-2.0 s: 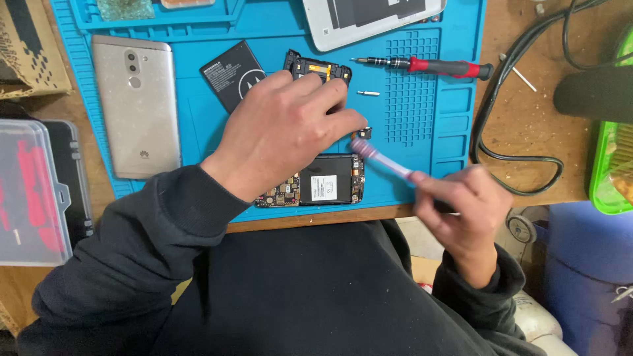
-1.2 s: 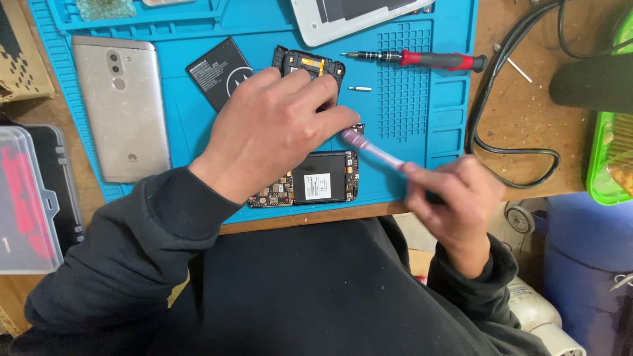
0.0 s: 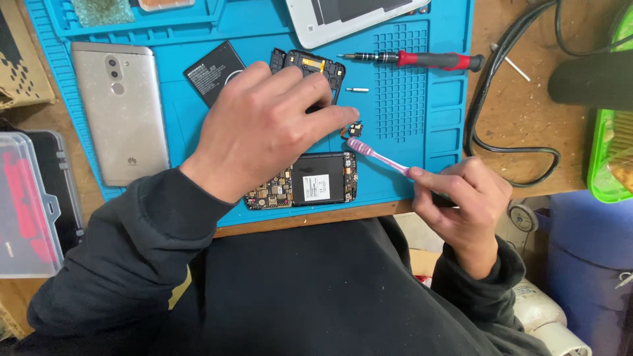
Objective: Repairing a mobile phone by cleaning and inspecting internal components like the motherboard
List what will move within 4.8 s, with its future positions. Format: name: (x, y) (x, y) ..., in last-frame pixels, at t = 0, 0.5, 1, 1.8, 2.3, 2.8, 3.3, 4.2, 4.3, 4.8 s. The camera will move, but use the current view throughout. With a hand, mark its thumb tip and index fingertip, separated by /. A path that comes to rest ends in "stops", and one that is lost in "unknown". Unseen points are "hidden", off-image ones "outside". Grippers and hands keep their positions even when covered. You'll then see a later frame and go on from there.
pink and white toothbrush: (403, 170) (409, 158) (408, 153) (442, 151) (412, 153) (413, 156) (411, 153) stops
left hand: (326, 93)/(347, 109) (320, 106)/(340, 124) (328, 114)/(334, 126) (295, 94)/(316, 101) (331, 114)/(337, 120) (331, 112)/(332, 125) (318, 106)/(323, 130) (312, 101)/(318, 127) stops
right hand: (419, 171)/(416, 173) (425, 165)/(423, 161) (422, 159)/(422, 158) (459, 164)/(454, 152) (423, 161)/(427, 152) (424, 162)/(428, 154) (418, 163)/(428, 154) (423, 159)/(428, 153) stops

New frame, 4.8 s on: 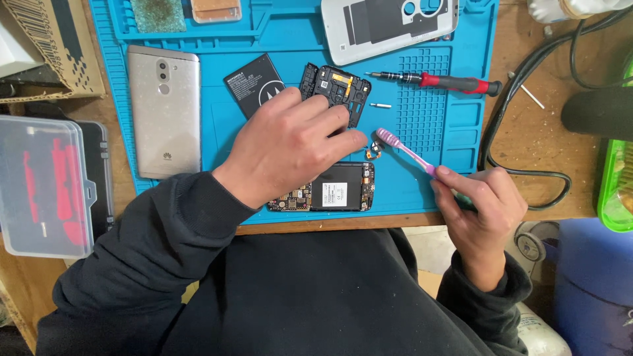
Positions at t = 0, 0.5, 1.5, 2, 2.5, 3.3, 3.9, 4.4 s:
pink and white toothbrush: (428, 166) (431, 167) (437, 165) (437, 166) (438, 165) (443, 162) (433, 173) (434, 175)
left hand: (342, 116)/(344, 138) (343, 116)/(344, 139) (339, 113)/(340, 138) (339, 116)/(342, 138) (335, 113)/(340, 138) (338, 109)/(345, 125) (348, 118)/(353, 132) (350, 118)/(353, 133)
right hand: (437, 176)/(444, 170) (439, 174)/(447, 169) (444, 176)/(456, 167) (445, 178)/(456, 168) (445, 177)/(455, 168) (450, 173)/(461, 168) (441, 185)/(455, 181) (442, 189)/(452, 183)

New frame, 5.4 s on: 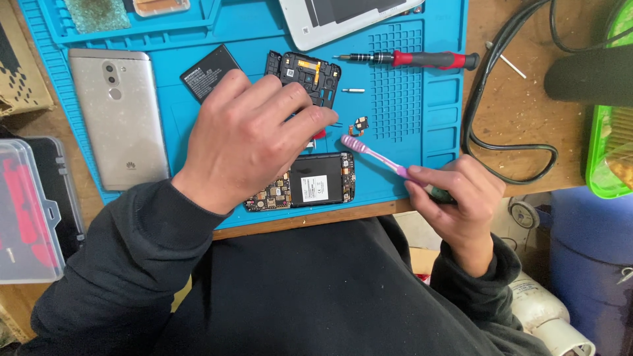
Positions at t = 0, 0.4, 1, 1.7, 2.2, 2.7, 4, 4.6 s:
pink and white toothbrush: (396, 168) (401, 170) (454, 148) (398, 115) (237, 151) (305, 90) (374, 136) (375, 141)
small fingerprint sensor with flex cable: (359, 126) (359, 126) (359, 126) (355, 140) (229, 176) (223, 165) stops
black curved tweezers: (333, 125) (332, 120) (333, 111) hidden hidden hidden hidden (202, 212)
left hand: (316, 98)/(323, 116) (314, 97)/(323, 110) (312, 92)/(316, 99) (223, 213)/(234, 206) (201, 240)/(206, 224) (199, 222)/(199, 215) (207, 210)/(218, 196) (221, 189)/(226, 180)
right hand: (408, 178)/(414, 171) (411, 179)/(419, 172) (464, 164)/(473, 143) (361, 148)/(375, 145) (236, 176)/(234, 174) (293, 138)/(304, 118) (369, 162)/(377, 154) (554, 102)/(578, 108)

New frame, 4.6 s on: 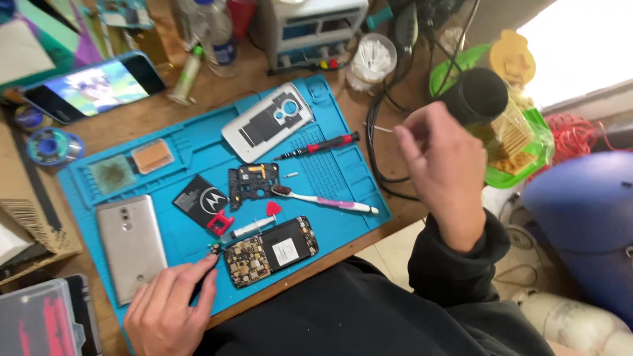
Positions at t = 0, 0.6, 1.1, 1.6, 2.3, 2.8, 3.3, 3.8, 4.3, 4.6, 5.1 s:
small fingerprint sensor with flex cable: (215, 247) (215, 247) (215, 247) (215, 247) (215, 247) (215, 247) (215, 247) (215, 247) (215, 247) (215, 247) (206, 260)
black curved tweezers: (198, 287) (197, 292) hidden hidden (165, 260) (158, 270) (158, 270) (158, 270) (162, 282) (171, 270) (171, 281)
white cotton swab: hidden hidden hidden hidden (200, 295) (210, 310) (217, 307) (258, 229) (281, 223) (279, 228) (278, 230)
right hand: (396, 135)/(409, 134) (377, 51)/(374, 48) (360, 53)/(368, 50) (359, 37)/(377, 37) (276, 248)/(281, 246) (249, 286)/(252, 273) (224, 316)/(236, 294) (272, 227)/(266, 223) (287, 222)/(290, 219) (286, 225)/(288, 224) (284, 227)/(285, 227)

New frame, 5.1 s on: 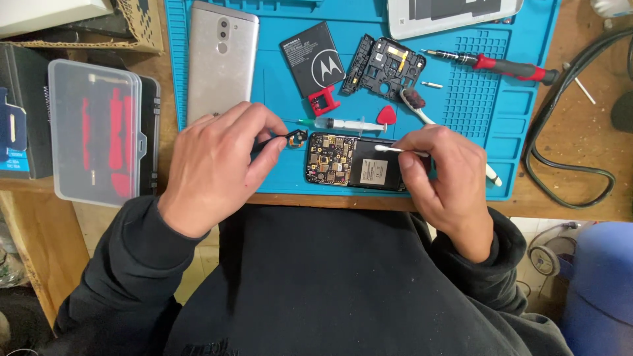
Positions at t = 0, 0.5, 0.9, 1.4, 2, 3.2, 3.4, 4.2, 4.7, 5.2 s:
small fingerprint sensor with flex cable: (296, 138) hidden hidden hidden hidden (376, 204) (369, 200) (364, 200) (367, 211) (364, 205)
black curved tweezers: (265, 144) (334, 154) (343, 149) (297, 127) hidden (292, 115) stops
white cotton swab: (398, 150) (379, 158) (371, 161) (489, 134) (500, 140) (428, 176) (426, 172) (427, 183) (387, 203) (390, 205)
left hand: (279, 139)/(273, 136) (325, 164)/(325, 150) (336, 161)/(330, 156) (300, 124)/(307, 110) (387, 133)/(385, 115) (372, 198)/(373, 205) (373, 208)/(377, 179) (387, 210)/(382, 178) (384, 214)/(385, 186) (380, 207)/(385, 181)
right hand: (409, 151)/(405, 151) (392, 159)/(396, 158) (387, 160)/(396, 172) (499, 138)/(493, 136) (505, 142)/(506, 143) (392, 195)/(393, 196) (388, 191)/(391, 195) (440, 192)/(429, 195) (402, 206)/(399, 191) (402, 207)/(407, 196)

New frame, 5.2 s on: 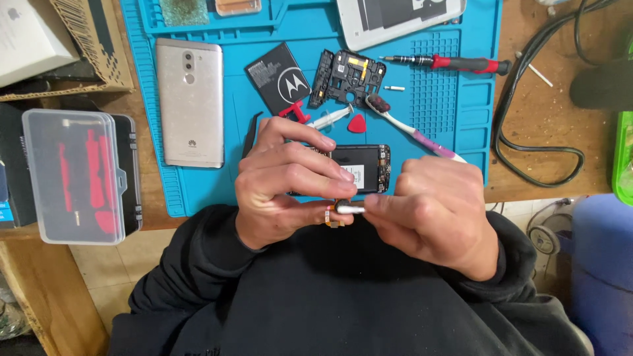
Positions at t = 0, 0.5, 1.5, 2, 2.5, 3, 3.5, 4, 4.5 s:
small fingerprint sensor with flex cable: (337, 213) (338, 211) (348, 210) (347, 205) (346, 201) (343, 199) stops
white cotton swab: (358, 210) (359, 214) (352, 214) (353, 215) (358, 214) (359, 215) (356, 203) (365, 201) (370, 193)
left hand: (347, 213)/(349, 187) (349, 213)/(349, 187) (349, 209)/(361, 193) (352, 200)/(355, 189) (350, 196)/(356, 183) (348, 196)/(355, 181) (348, 198)/(357, 182) (348, 202)/(355, 183) (351, 206)/(353, 184)
right hand: (370, 211)/(374, 199) (369, 211)/(376, 203) (363, 214)/(371, 210) (376, 202)/(363, 201) (379, 212)/(371, 202) (374, 217)/(370, 204) (366, 206)/(367, 193) (374, 208)/(378, 192) (379, 194)/(385, 187)

